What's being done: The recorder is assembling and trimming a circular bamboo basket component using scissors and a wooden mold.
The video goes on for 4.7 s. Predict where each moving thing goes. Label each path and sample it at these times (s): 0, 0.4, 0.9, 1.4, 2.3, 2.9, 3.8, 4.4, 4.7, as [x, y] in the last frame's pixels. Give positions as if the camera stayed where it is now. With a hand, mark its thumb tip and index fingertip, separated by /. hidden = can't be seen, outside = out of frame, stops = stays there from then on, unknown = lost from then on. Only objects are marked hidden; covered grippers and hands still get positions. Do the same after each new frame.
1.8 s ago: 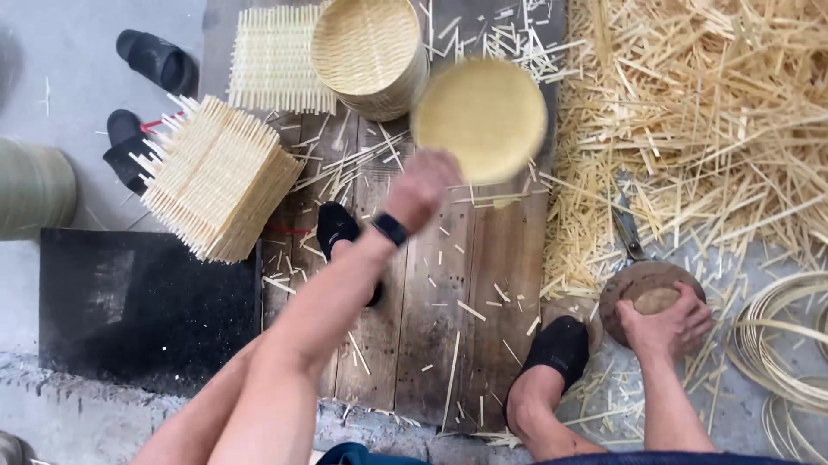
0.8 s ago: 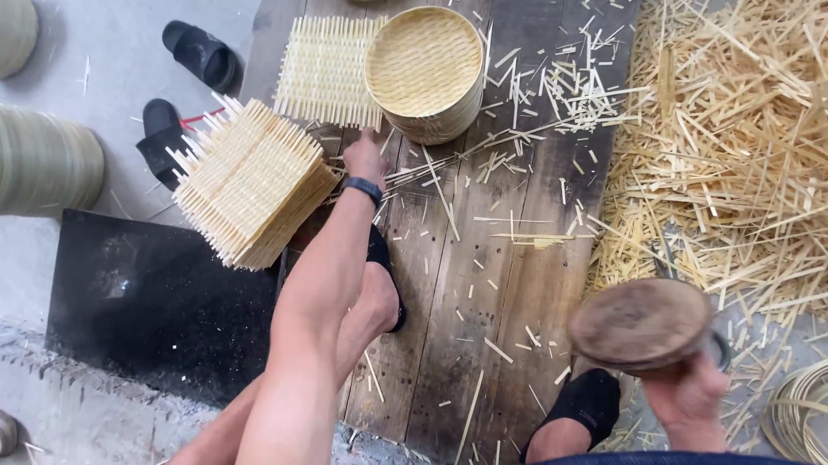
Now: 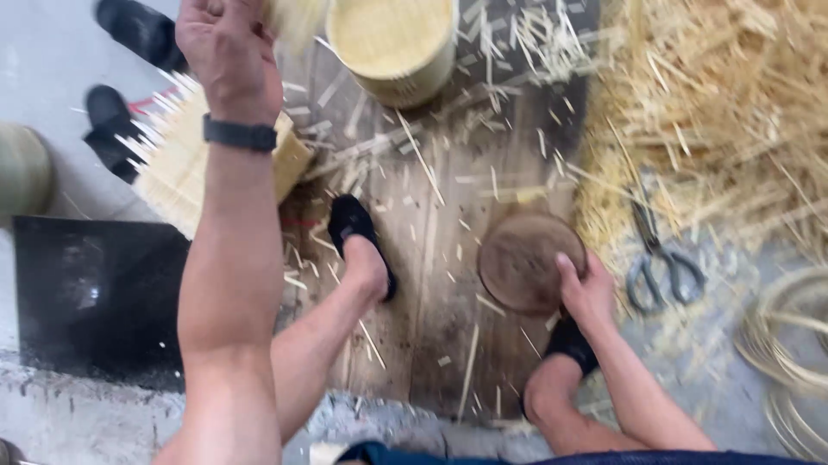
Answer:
plain woven bamboo mat: [292, 21] [516, 238] [521, 249] [526, 245] [547, 261] stops
thin bamboo hoop: hidden hidden hidden hidden outside [635, 323] [612, 263] [559, 240] [535, 242]
left hand: outside [454, 250]/[455, 233] [462, 254]/[455, 246] [475, 255]/[451, 250] [491, 292]/[488, 296] [580, 272]/[590, 275] [521, 214]/[544, 239] [486, 180]/[496, 198] [477, 219]/[474, 215]
right hand: [559, 258]/[569, 245] [619, 252]/[570, 247] [561, 267]/[566, 257] [561, 258]/[568, 250] outside [705, 328]/[817, 304] [738, 257]/[688, 257] [637, 245]/[637, 227] [592, 247]/[596, 238]

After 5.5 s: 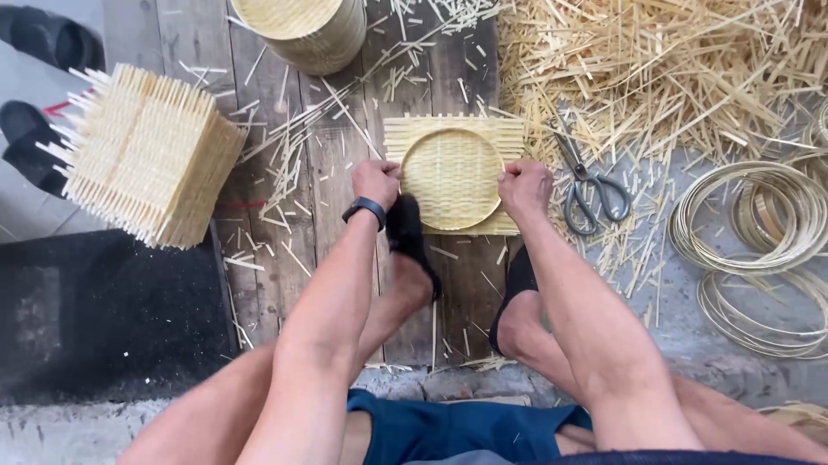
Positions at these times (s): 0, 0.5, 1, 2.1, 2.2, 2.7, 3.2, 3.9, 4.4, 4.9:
plain woven bamboo mat: [454, 176] [454, 176] [447, 167] [455, 193] [458, 189] [456, 217] [449, 201] [461, 198] [469, 170] [460, 171]
thin bamboo hoop: [452, 180] [450, 183] [454, 177] [463, 199] [466, 195] [461, 223] [454, 212] hidden hidden hidden
large metal scissors: [582, 176] [582, 176] [582, 176] [582, 176] [582, 176] [582, 176] [582, 176] [592, 170] [570, 203] [547, 196]
left hand: [397, 172]/[398, 168] [393, 174]/[392, 167] [445, 123]/[446, 115] [454, 140]/[456, 140] [457, 135]/[456, 135] [453, 166]/[447, 173] [451, 145]/[439, 145] [416, 263]/[434, 245] [482, 201]/[471, 154] [480, 209]/[449, 149]
right hand: [502, 176]/[506, 173] [500, 181]/[504, 176] [438, 229]/[436, 237] [454, 243]/[452, 258] [452, 239]/[450, 250] [467, 174]/[470, 166] [490, 140]/[482, 142] [599, 220]/[616, 199] [562, 251]/[573, 248] [529, 224]/[553, 212]

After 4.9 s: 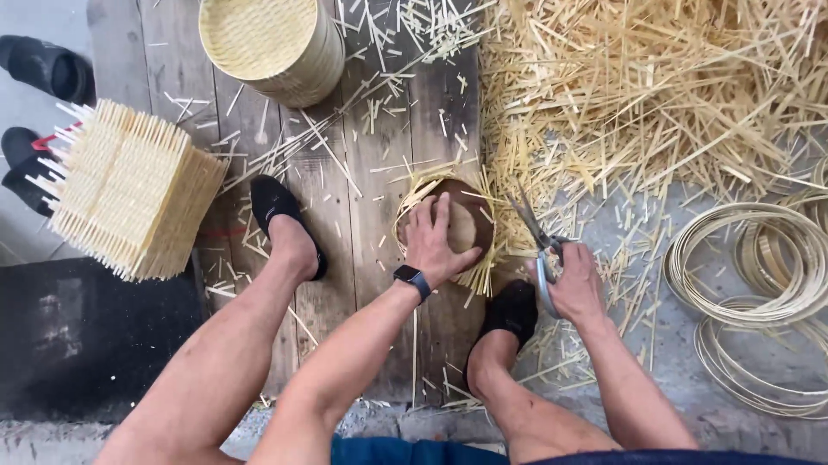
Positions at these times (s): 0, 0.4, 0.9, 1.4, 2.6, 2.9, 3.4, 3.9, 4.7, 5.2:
round wooden mold: [448, 227] [453, 219] [457, 223] [457, 219] [466, 212] [456, 220] [451, 222] [457, 226] [452, 234] [443, 254]
plain woven bamboo mat: [448, 230] [453, 223] [457, 226] [456, 219] [470, 208] [459, 215] [454, 218] [460, 225] hidden hidden
thin bamboo hoop: hidden hidden hidden hidden hidden hidden hidden [461, 226] [455, 235] [447, 253]
large metal scissors: [545, 244] [526, 225] [546, 220] [546, 213] [581, 227] [555, 217] [547, 208] [536, 205] [580, 198] [575, 209]
left hand: [477, 252]/[444, 192] [483, 245]/[447, 187] [470, 257]/[473, 194] [478, 244]/[452, 186] [481, 241]/[475, 180] [475, 246]/[467, 187] [471, 243]/[450, 182] [477, 253]/[471, 194] [479, 244]/[445, 191] [452, 196]/[437, 200]
right hand: [529, 267]/[556, 253] [544, 248]/[562, 233] [559, 245]/[569, 239] [543, 233]/[566, 228] [549, 232]/[559, 215] [548, 241]/[554, 234] [532, 227]/[560, 224] [522, 227]/[556, 211] [564, 235]/[605, 218] [480, 229]/[484, 227]

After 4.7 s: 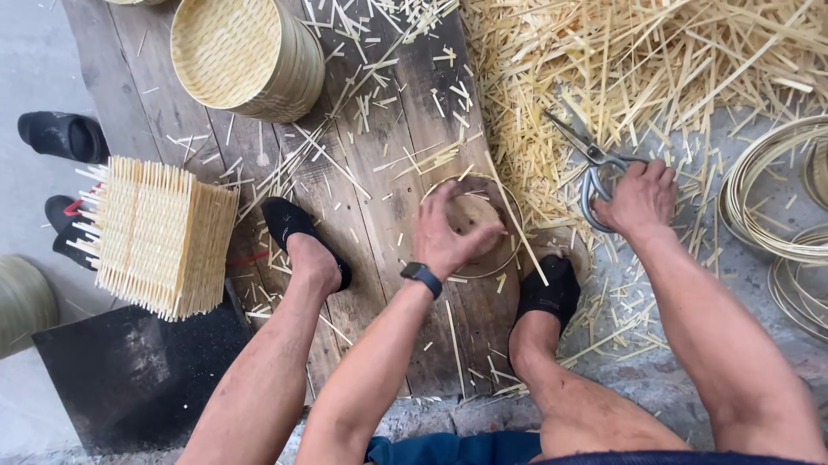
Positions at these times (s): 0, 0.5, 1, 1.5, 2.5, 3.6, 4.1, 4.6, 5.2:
round wooden mold: [468, 223] [467, 243] [470, 226] [479, 222] [482, 232] [561, 232] [530, 226] [535, 233] [445, 269]
plain woven bamboo mat: hidden hidden hidden hidden [472, 225] [258, 60] stops
thin bamboo hoop: [470, 226] [470, 242] [471, 226] [479, 227] [476, 229] [251, 64] [255, 69] stops
large metal scissors: [596, 158] [605, 172] stops
woven bamboo mat with orange stripe: [142, 235] [142, 235] [142, 235] [142, 235] [142, 235] [142, 235] [142, 235] [169, 251] [378, 203]
left hand: [497, 229]/[452, 182] [464, 183]/[452, 189] [409, 206]/[413, 216] [436, 222]/[429, 225] [462, 210]/[464, 198] [269, 126]/[281, 111] [287, 127]/[278, 99] [234, 274]/[209, 261] [387, 259]/[394, 230]
right hand: [596, 195]/[640, 167] [501, 210]/[506, 206] [620, 158]/[606, 152] [527, 220]/[524, 224] [469, 258]/[508, 208] [584, 245]/[606, 191] [568, 223]/[561, 191] [575, 221]/[574, 218] [557, 184]/[506, 197]

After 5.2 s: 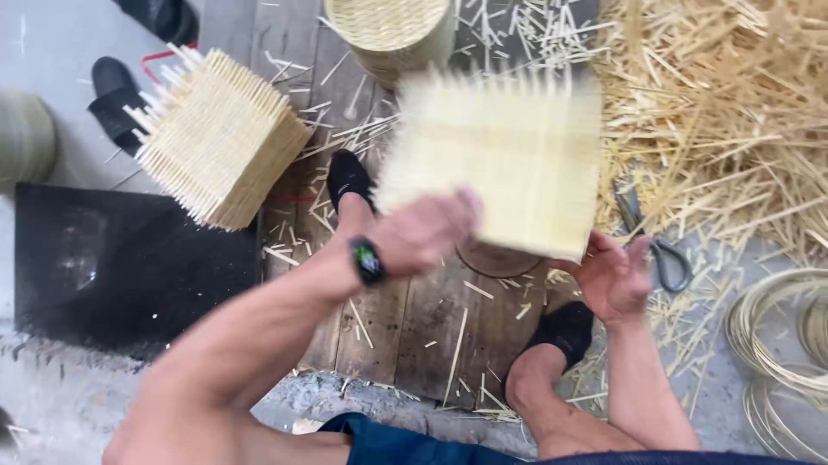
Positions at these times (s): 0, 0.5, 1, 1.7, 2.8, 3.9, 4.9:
woven bamboo mat with orange stripe: [494, 165] [508, 232] [503, 217] [538, 218] stops
thin bamboo hoop: hidden hidden hidden outside [577, 335] [560, 201] [527, 219]
left hand: [452, 223]/[469, 202] [456, 224]/[447, 215] [462, 217]/[454, 201] [571, 227]/[584, 194] [586, 191]/[568, 266] [491, 155]/[496, 177] [476, 199]/[472, 191]
right hand: [631, 228]/[574, 221] [551, 250]/[560, 236] [749, 311]/[796, 319] outside [574, 265]/[578, 261] [652, 170]/[635, 198] [584, 218]/[590, 220]

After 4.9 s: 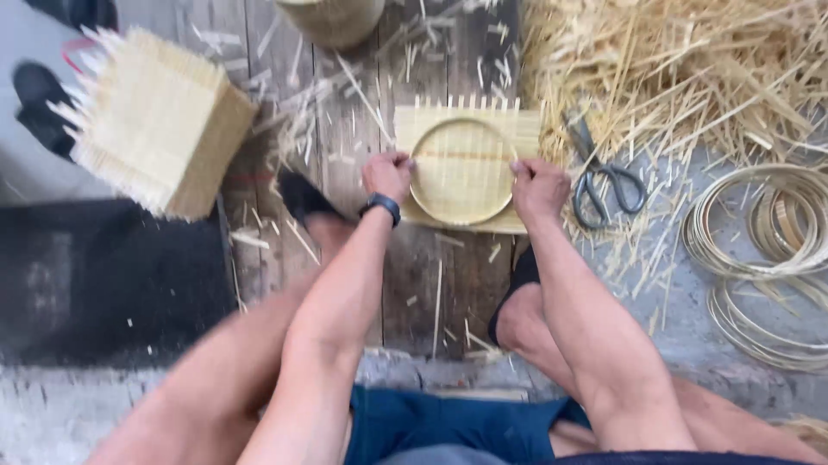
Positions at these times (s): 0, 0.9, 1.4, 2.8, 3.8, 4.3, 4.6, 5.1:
round wooden mold: hidden hidden hidden [455, 193] [472, 182] stops
large metal scissors: [594, 165] [594, 165] [594, 165] [584, 191] [530, 184] [544, 185] [533, 174] [532, 184]
woven bamboo mat with orange stripe: [467, 165] [467, 165] [488, 126] [465, 197] [485, 175] [486, 181] [485, 182] [485, 174]
thin bamboo hoop: [463, 172] [463, 180] [486, 141] hidden hidden hidden hidden hidden
left hand: [410, 162]/[406, 155] [414, 172]/[407, 168] [467, 137]/[473, 132] [441, 238]/[452, 226] [488, 210]/[477, 150] [467, 222]/[493, 165] [456, 226]/[497, 176] [487, 208]/[477, 150]
right hand: [516, 159]/[522, 161] [513, 178]/[519, 175] [466, 210]/[466, 215] [605, 235]/[612, 222] [539, 205]/[564, 195] [571, 195]/[582, 190] [553, 187]/[569, 179] [558, 197]/[571, 185]

